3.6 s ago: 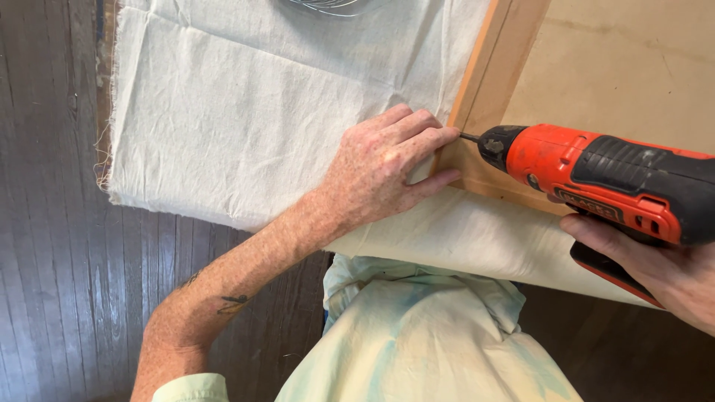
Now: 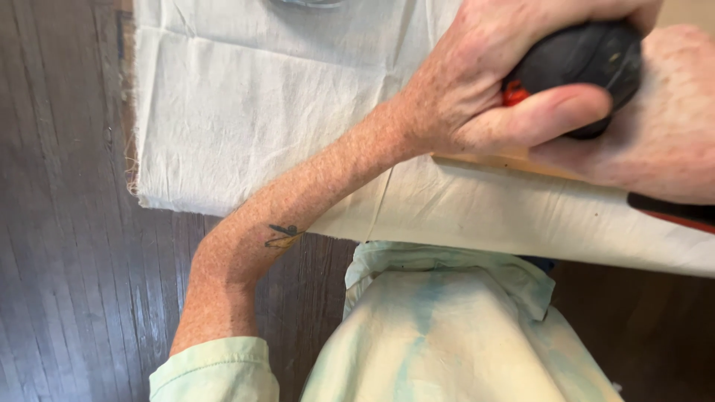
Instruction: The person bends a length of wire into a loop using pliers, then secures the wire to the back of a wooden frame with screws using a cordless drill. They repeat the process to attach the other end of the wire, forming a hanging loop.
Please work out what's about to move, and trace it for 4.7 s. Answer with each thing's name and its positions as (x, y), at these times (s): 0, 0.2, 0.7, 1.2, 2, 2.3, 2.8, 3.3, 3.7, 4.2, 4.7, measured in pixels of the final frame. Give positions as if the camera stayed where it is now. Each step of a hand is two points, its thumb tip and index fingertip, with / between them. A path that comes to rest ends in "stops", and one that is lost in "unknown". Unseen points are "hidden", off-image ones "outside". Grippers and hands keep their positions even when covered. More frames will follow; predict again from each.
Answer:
orange and black cordless drill: (575, 78) (576, 73) outside outside hidden hidden outside outside outside outside outside
left hand: (591, 102)/(635, 46) (563, 75)/(589, 11) (493, 164)/(452, 117) outside outside outside/(696, 364) outside outside outside outside outside
right hand: (525, 142)/(562, 114) (538, 137)/(607, 149) unknown

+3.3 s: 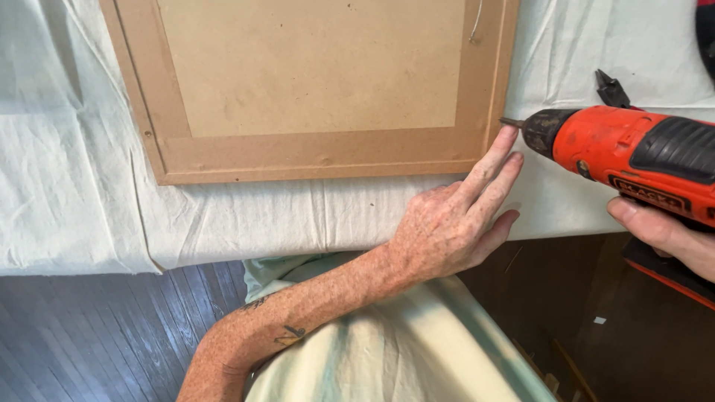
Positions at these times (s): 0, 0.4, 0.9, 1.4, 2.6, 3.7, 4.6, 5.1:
orange and black cordless drill: (637, 159) (637, 156) (635, 159) (616, 116) (578, 101) (616, 91) (648, 99) (655, 107)
left hand: (508, 205)/(514, 160) (506, 204)/(511, 160) (504, 201)/(511, 155) (476, 159)/(491, 138) (516, 113)/(522, 107) unknown
right hand: (611, 204)/(603, 157) (612, 203)/(649, 233) (607, 196)/(605, 174) (592, 167)/(572, 105) (591, 140)/(593, 113) (594, 145)/(601, 148) (630, 124)/(622, 90) (631, 128)/(608, 87)

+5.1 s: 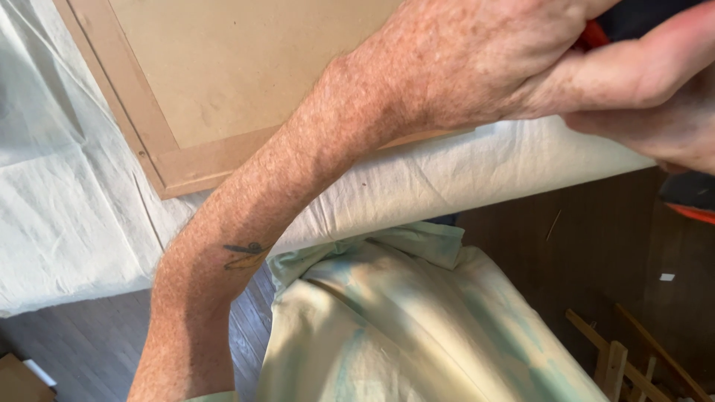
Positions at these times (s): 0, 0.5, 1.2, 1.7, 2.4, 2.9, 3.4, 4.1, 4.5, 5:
orange and black cordless drill: (631, 20) (631, 11) outside outside stops
small red-handled pliers: hidden hidden (641, 31) (641, 31) (628, 36) outside stops
right hand: (593, 47)/(557, 9) (556, 101)/(619, 107) outside outside outside (645, 130)/outside outside (693, 104)/outside outside (635, 78)/(647, 64)

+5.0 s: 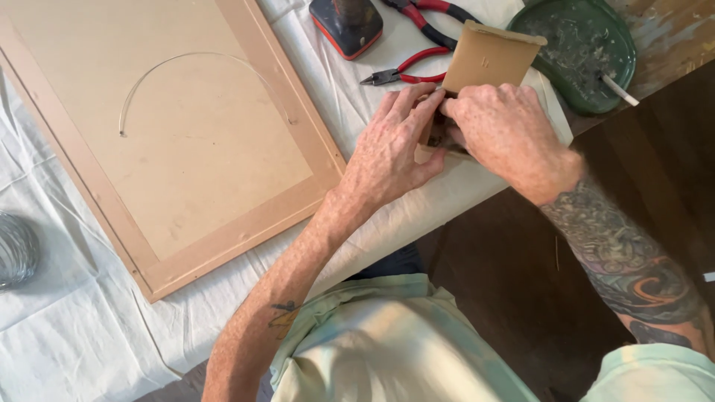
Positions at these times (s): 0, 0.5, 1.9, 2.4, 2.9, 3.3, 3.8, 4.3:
small cardboard screw box: (469, 106) (466, 108) (439, 147) stops
short curved length of wire: (203, 53) (203, 53) (224, 41) (141, 68) (166, 84) (185, 97) (183, 93) (192, 105)
left hand: (437, 156)/(441, 92) (438, 152)/(442, 88) (118, 125)/(131, 140) (21, 143)/(17, 131) outside (138, 214)/(113, 196) (106, 230)/(77, 214) (105, 239)/(47, 239)
right hand: (459, 130)/(460, 121) (454, 116)/(451, 110) (198, 173)/(190, 162) (137, 105)/(126, 93) (97, 127)/(102, 75) (100, 206)/(85, 200) (90, 221)/(81, 211) (109, 223)/(103, 219)

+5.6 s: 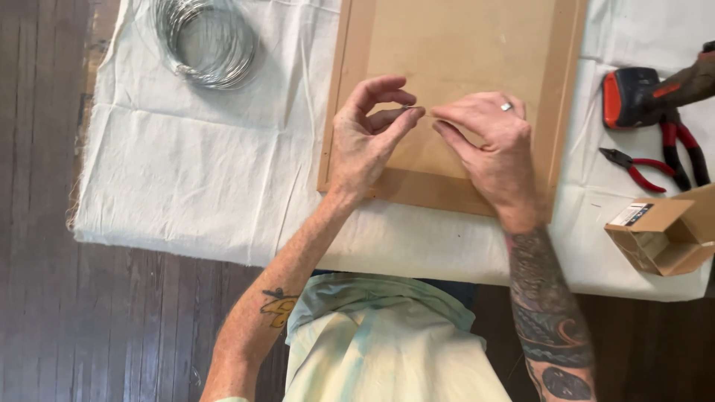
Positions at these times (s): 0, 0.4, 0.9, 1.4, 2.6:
orange and black cordless drill: (654, 94) (654, 94) (654, 94) (654, 94) (578, 104)
short curved length of wire: hidden (450, 37) (413, 69) (409, 84) (393, 99)
small dark screw: (425, 109) (359, 131) (325, 151) (332, 152) (330, 160)
left hand: (418, 113)/(402, 84) (356, 131)/(362, 123) (317, 150)/(324, 141) (314, 153)/(330, 148) (322, 163)/(324, 135)
right hand: (433, 126)/(433, 112) (388, 126)/(391, 127) (349, 143)/(348, 145) (359, 158)/(348, 139) (568, 156)/(540, 146)

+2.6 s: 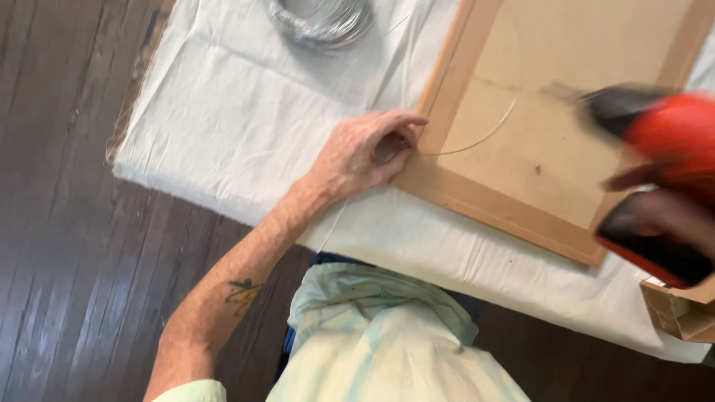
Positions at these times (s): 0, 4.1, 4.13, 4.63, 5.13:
short curved length of wire: (512, 107) (499, 86) (500, 85) (503, 88) (522, 110)
left hand: (404, 152)/(422, 125) (406, 150)/(427, 114) (406, 150)/(426, 113) (406, 153)/(425, 114) (428, 143)/(448, 114)

